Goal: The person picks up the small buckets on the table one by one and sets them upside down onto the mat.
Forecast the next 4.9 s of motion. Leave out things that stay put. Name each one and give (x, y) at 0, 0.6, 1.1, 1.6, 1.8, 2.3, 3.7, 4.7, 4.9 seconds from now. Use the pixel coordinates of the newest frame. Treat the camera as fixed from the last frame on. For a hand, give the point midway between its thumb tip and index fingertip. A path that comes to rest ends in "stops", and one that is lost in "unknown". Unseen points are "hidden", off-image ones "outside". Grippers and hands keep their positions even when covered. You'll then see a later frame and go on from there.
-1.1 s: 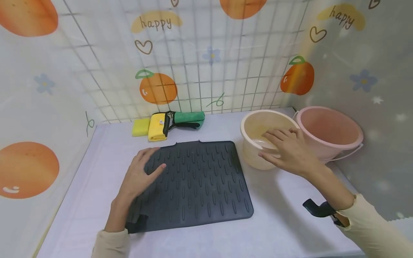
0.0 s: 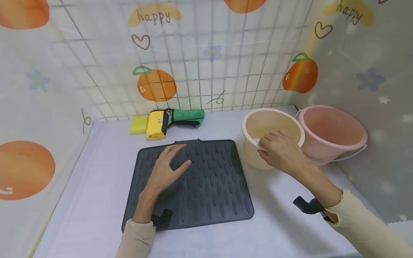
cream plastic bucket: (270, 138) (259, 133) (243, 137) (227, 142) (224, 140) (206, 143) (127, 151) (84, 156) (97, 159)
left hand: (187, 153) (190, 153) (196, 150) (198, 149) (198, 148) (180, 150) (99, 163) (55, 162) (70, 160)
right hand: (260, 148) (269, 137) (265, 136) (253, 138) (251, 137) (244, 141) (227, 190) (226, 198) (226, 198)

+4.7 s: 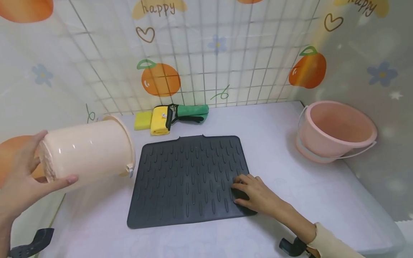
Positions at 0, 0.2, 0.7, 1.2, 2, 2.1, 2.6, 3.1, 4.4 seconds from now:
cream plastic bucket: (89, 152) (102, 154) (122, 153) (133, 151) (151, 150) (153, 150) (158, 151) stops
left hand: (60, 157) (75, 156) (98, 152) (116, 145) (146, 136) (150, 136) (163, 135) (171, 136) (215, 165)

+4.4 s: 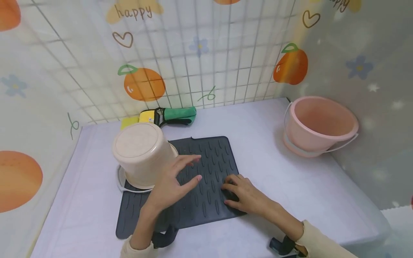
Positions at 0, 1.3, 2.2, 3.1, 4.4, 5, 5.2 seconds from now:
pink plastic bucket: (320, 126) (320, 126) (320, 126) (312, 122) (262, 124) (252, 124) (250, 124)
left hand: (199, 168) (209, 202) unknown
right hand: (222, 195) (231, 181) (289, 127) (307, 125) (281, 118) (272, 118) (270, 117)

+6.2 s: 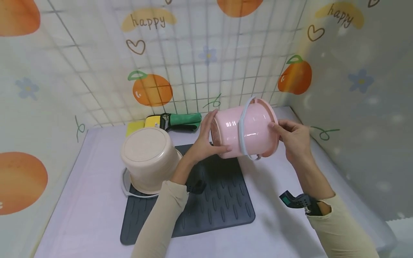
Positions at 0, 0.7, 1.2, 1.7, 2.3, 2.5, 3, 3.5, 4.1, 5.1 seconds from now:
pink plastic bucket: (245, 130) (234, 128) (231, 128) (226, 131) (220, 135) (218, 138) (230, 133) (222, 137) (212, 148) (216, 150)
left hand: (221, 129) (215, 122) (214, 121) (212, 121) (211, 120) (212, 121) (219, 111) (216, 114) (213, 121) (226, 122)
right hand: (269, 122) (269, 136) (239, 182) (230, 201) (228, 209) stops

